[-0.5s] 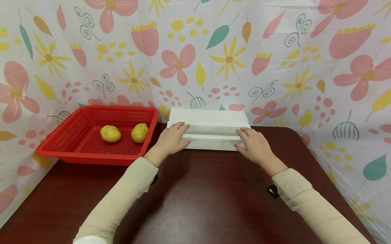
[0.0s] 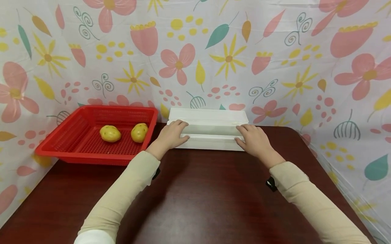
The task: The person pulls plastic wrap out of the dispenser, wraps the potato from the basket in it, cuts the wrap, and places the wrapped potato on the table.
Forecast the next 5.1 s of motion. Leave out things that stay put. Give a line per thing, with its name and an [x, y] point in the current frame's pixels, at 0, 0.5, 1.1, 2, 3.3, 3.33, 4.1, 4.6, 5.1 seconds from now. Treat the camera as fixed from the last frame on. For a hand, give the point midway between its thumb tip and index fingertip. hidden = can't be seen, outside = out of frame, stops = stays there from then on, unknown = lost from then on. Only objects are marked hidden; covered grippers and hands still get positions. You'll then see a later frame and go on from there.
left hand: [195, 130] [192, 126] [193, 127] [193, 133] [193, 134] [192, 134] [191, 134] [186, 131] [186, 130]

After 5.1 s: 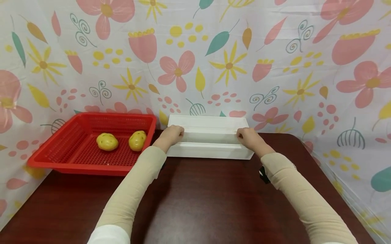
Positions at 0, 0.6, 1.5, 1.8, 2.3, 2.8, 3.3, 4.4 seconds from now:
clear plastic wrap: [210, 138] [210, 137] [210, 135] [210, 135] [212, 133] [213, 133] [214, 133] [215, 130]
left hand: [186, 137] [182, 136] [186, 130] [186, 129] [186, 125] [185, 122] [185, 121] [184, 115]
right hand: [245, 137] [246, 140] [249, 132] [250, 133] [254, 132] [257, 130] [260, 130] [269, 125]

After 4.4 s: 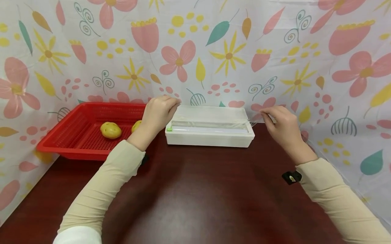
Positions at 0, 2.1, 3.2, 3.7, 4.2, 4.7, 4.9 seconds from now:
clear plastic wrap: [215, 118] [223, 141] [220, 178] [218, 181] stops
left hand: [186, 103] [185, 155] [179, 219] [179, 223] [179, 227] stops
right hand: [266, 113] [306, 160] [288, 218] [279, 226] [267, 227] [264, 231] [263, 232]

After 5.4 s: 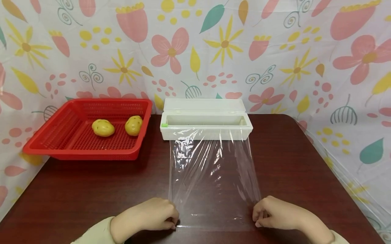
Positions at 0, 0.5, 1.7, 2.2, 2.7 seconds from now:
left hand: [179, 228] [180, 224] [155, 137] [147, 113] [141, 104]

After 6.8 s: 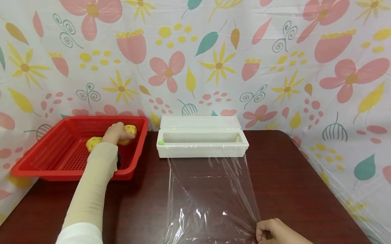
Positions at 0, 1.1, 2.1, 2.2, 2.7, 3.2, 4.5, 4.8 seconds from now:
yellow potato: [128, 134] [127, 119] [147, 120] [150, 121] [168, 131] [181, 146] [210, 194] [212, 205]
left hand: [136, 134] [135, 119] [154, 124] [157, 124] [174, 134] [188, 147] [217, 196] [219, 206]

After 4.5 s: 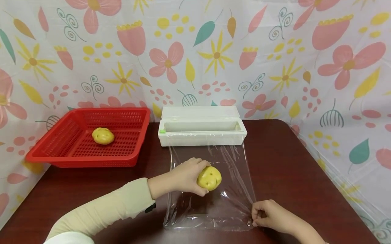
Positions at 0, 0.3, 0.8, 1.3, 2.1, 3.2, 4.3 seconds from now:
yellow potato: [208, 178] [210, 188] [210, 197] [210, 198] [206, 197] stops
left hand: [214, 180] [216, 190] [216, 198] [216, 200] [203, 213] [193, 223] [190, 215]
right hand: [260, 223] [260, 223] [260, 222] [259, 222] [250, 224] [239, 222] [236, 203]

